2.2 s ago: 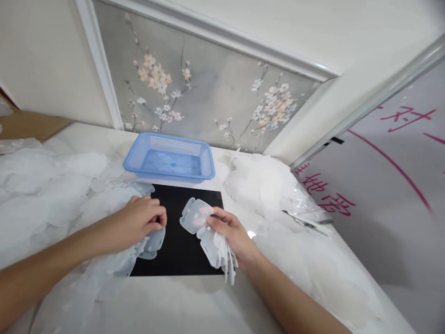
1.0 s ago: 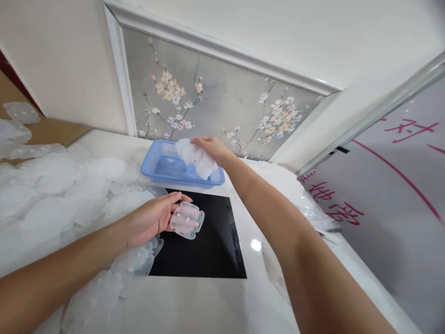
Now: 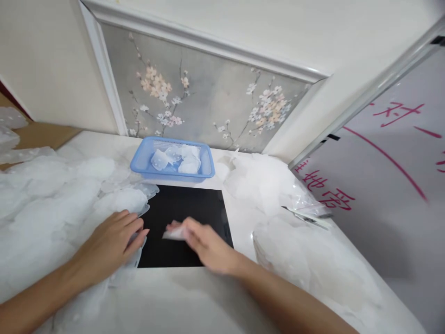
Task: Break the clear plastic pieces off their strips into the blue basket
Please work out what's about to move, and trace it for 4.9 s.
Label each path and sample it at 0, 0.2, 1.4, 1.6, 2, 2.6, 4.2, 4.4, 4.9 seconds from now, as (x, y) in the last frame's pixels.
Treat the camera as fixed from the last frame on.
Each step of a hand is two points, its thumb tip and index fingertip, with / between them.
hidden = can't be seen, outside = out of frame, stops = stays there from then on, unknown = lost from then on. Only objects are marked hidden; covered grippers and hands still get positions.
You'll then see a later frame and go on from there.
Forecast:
clear plastic lid pieces: (175, 233) (164, 298) (202, 214) (210, 222) (212, 202) (201, 214) (228, 226) stops
clear plastic lid: hidden hidden (169, 213) (175, 215) (178, 218) (197, 213) (204, 208) (206, 210) (209, 212)
stack of clear plastic lids: hidden hidden hidden hidden hidden (154, 212) (161, 203) (160, 197) (168, 212)
left hand: (149, 230)/(141, 239) (151, 217)/(141, 229) (174, 197)/(166, 200) (171, 190)/(177, 195) (170, 188)/(183, 198) (164, 215)/(169, 209) (166, 183)/(164, 188) (160, 176)/(170, 183) (176, 202)/(172, 188)
right hand: (182, 236)/(182, 248) (171, 275)/(172, 288) (206, 210)/(202, 204) (205, 209)/(202, 210) (216, 202)/(207, 202) (209, 202)/(201, 205) (213, 204)/(212, 212) (215, 204)/(215, 209) (217, 199)/(218, 210)

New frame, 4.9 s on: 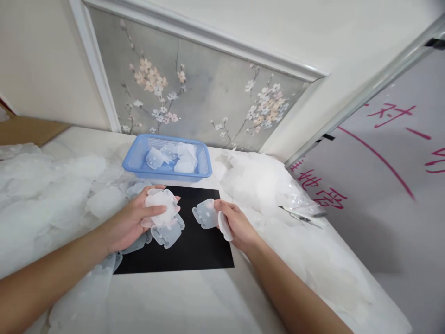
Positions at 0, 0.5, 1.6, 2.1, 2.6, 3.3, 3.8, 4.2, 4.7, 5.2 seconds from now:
clear plastic lid pieces: (225, 225) (200, 237) (216, 245) (217, 241) (213, 234) (217, 239) (216, 237) (211, 235) (203, 243) (217, 241)
stack of clear plastic lids: (163, 214) (168, 216) (159, 206) (162, 207) (168, 217) (164, 214) (169, 211) (172, 214) (175, 220) (167, 206)
left hand: (171, 203)/(166, 188) (172, 205)/(169, 184) (159, 196)/(167, 185) (165, 212)/(169, 187) (169, 220)/(179, 196) (167, 224)/(172, 190) (175, 214)/(175, 189) (165, 191)/(179, 191) (166, 195)/(182, 196) (158, 216)/(171, 186)
right hand: (214, 199)/(215, 211) (190, 235)/(182, 217) (201, 214)/(202, 212) (203, 207)/(203, 211) (201, 220)/(207, 221) (207, 204)/(205, 217) (208, 204)/(206, 215) (201, 218)/(214, 226) (194, 231)/(188, 233) (205, 207)/(202, 208)

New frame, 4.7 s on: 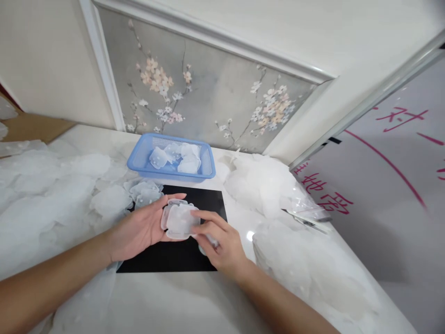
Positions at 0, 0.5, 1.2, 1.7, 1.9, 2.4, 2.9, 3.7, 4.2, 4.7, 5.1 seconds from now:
clear plastic lid pieces: (207, 244) (221, 243) (211, 240) (208, 243) (208, 241) (214, 249) (216, 246) (178, 157) (178, 152) stops
stack of clear plastic lids: (179, 220) (171, 205) (177, 212) (183, 224) (184, 223) (194, 214) (196, 210) hidden hidden hidden hidden
clear plastic lid pieces: hidden hidden hidden hidden hidden (142, 237) (142, 234) (173, 217) (177, 223) (180, 228) (197, 217)
left hand: (170, 195)/(186, 196) (162, 215)/(175, 186) (163, 214)/(182, 190) (166, 223)/(189, 198) (165, 228)/(191, 197) (149, 229)/(177, 221) (152, 219)/(152, 226) (164, 220)/(175, 203) (163, 230)/(182, 206) unknown
right hand: (198, 232)/(191, 234) (209, 208)/(206, 209) (201, 223)/(217, 233) (201, 230)/(186, 226) (202, 230)/(194, 227) (204, 215)/(199, 211) (207, 212)/(204, 211) (177, 136)/(181, 149) (192, 225)/(180, 208) (195, 232)/(185, 230) (207, 210)/(205, 205)

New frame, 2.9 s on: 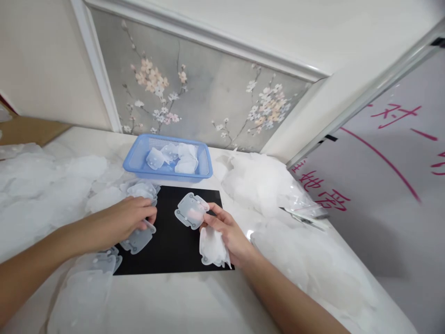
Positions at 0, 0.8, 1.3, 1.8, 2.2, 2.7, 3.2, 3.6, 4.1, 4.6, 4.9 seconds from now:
clear plastic lid pieces: (213, 246) (175, 158) (174, 153) stops
clear plastic lid pieces: (138, 237) (170, 218) (173, 224) (176, 230) (193, 218) (198, 214) (195, 220) (193, 224) (221, 233) (217, 229) (215, 229)
stack of clear plastic lids: hidden hidden hidden hidden (111, 266) (157, 221) (166, 224) (169, 240) (165, 221) (168, 222) (170, 225)
left hand: (148, 221)/(148, 228) (160, 222)/(172, 204) (159, 231)/(178, 207) unknown
right hand: (203, 213)/(200, 211) (173, 137)/(177, 149) (188, 226)/(176, 209) (192, 233)/(182, 231) (203, 211)/(201, 205) (215, 196)/(200, 200) (202, 218)/(199, 212) (187, 227)/(182, 218) (212, 198)/(207, 217) (211, 207)/(213, 212) (192, 225)/(200, 223)

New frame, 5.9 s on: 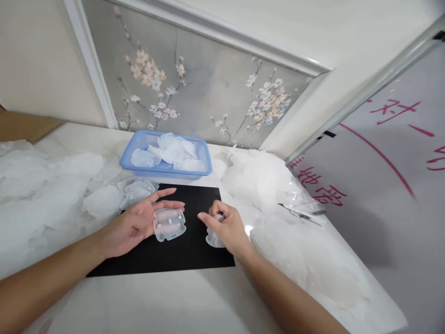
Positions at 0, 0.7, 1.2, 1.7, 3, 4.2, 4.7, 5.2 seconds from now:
clear plastic lid pieces: (215, 234) (215, 242) (215, 244) (216, 246) (211, 241) (221, 236) stops
stack of clear plastic lids: (170, 224) (189, 214) (188, 217) (189, 217) hidden hidden hidden hidden
clear plastic lid: hidden hidden (140, 213) hidden (168, 221) (197, 214) (196, 214) (202, 224)
left hand: (148, 231)/(174, 191) (152, 216)/(170, 199) (141, 205)/(146, 205) unknown
right hand: (200, 211)/(214, 222) (197, 212)/(194, 211) (198, 212)/(196, 212) (199, 214)/(203, 215) (200, 206)/(200, 217) (206, 208)/(212, 206) (207, 209)/(212, 206) (211, 212)/(211, 206)

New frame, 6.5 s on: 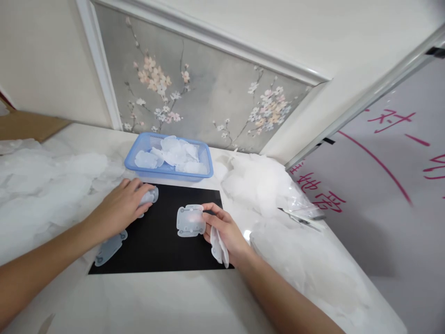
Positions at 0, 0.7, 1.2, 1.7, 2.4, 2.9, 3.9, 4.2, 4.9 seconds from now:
clear plastic lid pieces: (218, 246) (219, 243) (219, 243) (228, 232) hidden hidden (220, 249) (220, 247) (205, 253)
clear plastic lid: (148, 196) (157, 206) (160, 208) (166, 217) (174, 224) (174, 223) (188, 218) (202, 228) hidden
clear plastic lid: hidden hidden hidden hidden hidden hidden (169, 206) (168, 208) (179, 223)
left hand: (151, 201)/(155, 193) (158, 206)/(164, 194) (162, 195)/(163, 197) (168, 198)/(171, 201) (172, 205)/(179, 202) (168, 210)/(178, 202) (166, 216)/(164, 221) (168, 197)/(159, 207) (168, 205)/(165, 211)
right hand: (201, 212)/(202, 211) (204, 209)/(204, 208) (204, 209)/(207, 212) (221, 199)/(224, 195) (186, 237)/(186, 212) (189, 236)/(187, 216) (200, 215)/(201, 214) (206, 212)/(207, 217) (194, 225)/(190, 227)

